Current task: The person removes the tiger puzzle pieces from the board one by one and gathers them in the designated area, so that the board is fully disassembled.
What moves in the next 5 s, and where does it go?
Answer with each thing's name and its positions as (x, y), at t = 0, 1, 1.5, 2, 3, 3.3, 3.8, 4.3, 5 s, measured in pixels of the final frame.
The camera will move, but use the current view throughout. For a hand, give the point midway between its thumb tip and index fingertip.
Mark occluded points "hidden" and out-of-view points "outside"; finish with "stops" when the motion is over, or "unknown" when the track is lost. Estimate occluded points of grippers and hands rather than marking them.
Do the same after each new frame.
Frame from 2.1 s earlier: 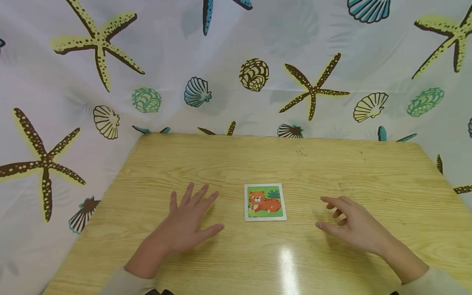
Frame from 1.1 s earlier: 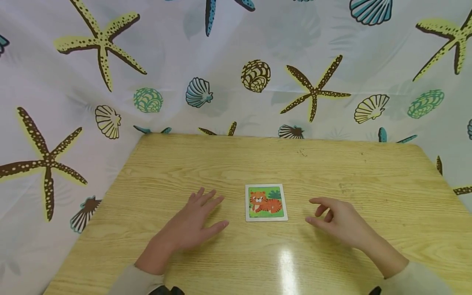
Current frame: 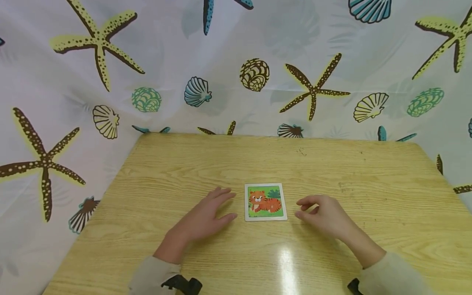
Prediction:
left hand: (224, 198) (236, 197) (243, 197) (249, 197) (253, 198) stops
right hand: (278, 203) (265, 203) (261, 203) (260, 203) (259, 206) (259, 206) (257, 202) (260, 191) (260, 191)

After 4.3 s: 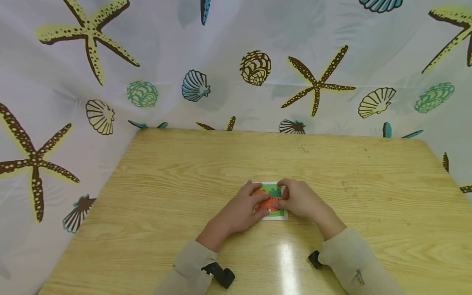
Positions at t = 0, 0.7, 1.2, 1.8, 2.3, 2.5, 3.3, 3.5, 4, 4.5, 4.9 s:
green puzzle piece with teal leaf: (275, 190) (275, 190) (275, 190) (275, 189) (275, 185) (278, 183) (290, 182) (293, 183) (294, 184) stops
right hand: (260, 190) (260, 190) (260, 190) (260, 189) (262, 181) (263, 179) (272, 174) (274, 174) (277, 178) stops

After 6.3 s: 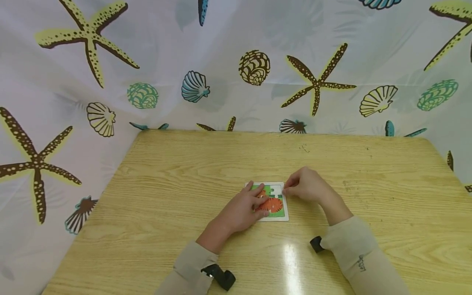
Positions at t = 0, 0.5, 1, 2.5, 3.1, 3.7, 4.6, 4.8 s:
orange and teal puzzle piece: (277, 201) (277, 201) (276, 202) (276, 200) (275, 203) (276, 199) (291, 190) (295, 190)
right hand: (267, 187) (263, 193) (263, 194) (265, 192) (264, 196) (264, 192) (279, 183) (282, 182)

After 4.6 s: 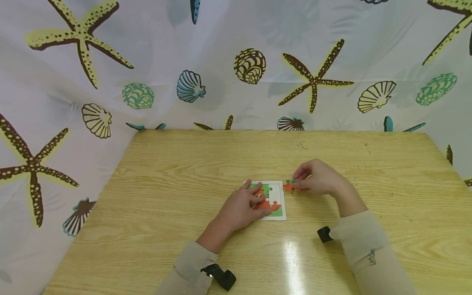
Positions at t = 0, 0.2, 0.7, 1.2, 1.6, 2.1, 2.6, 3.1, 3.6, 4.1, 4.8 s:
orange and teal puzzle piece: (290, 186) (294, 186) (301, 185) (306, 184) (311, 184) stops
right hand: (277, 180) (280, 178) (287, 178) (291, 177) (295, 178) (297, 179) (298, 180) (292, 178) (281, 180) (267, 192) (260, 200)

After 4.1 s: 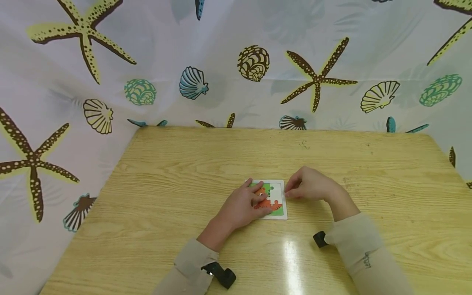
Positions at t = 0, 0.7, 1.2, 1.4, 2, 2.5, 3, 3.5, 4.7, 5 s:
orange and green corner puzzle piece: (277, 211) (277, 211) (277, 210) (277, 210) (277, 209) (273, 206) (272, 204) (282, 198) (294, 191) (299, 189)
right hand: (269, 190) (262, 198) (261, 200) (261, 200) (261, 199) (257, 199) (259, 197) (263, 189) (276, 184) (282, 181)

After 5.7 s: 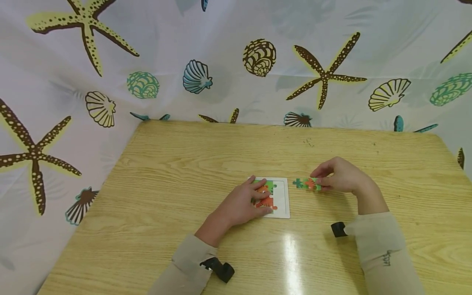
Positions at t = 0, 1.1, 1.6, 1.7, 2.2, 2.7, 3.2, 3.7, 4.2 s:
orange and green corner puzzle piece: (313, 185) (332, 183) (337, 183) stops
right hand: (294, 177) (312, 175) (315, 175) (316, 176) (316, 176) (317, 177) (316, 176) (307, 169) (300, 169)

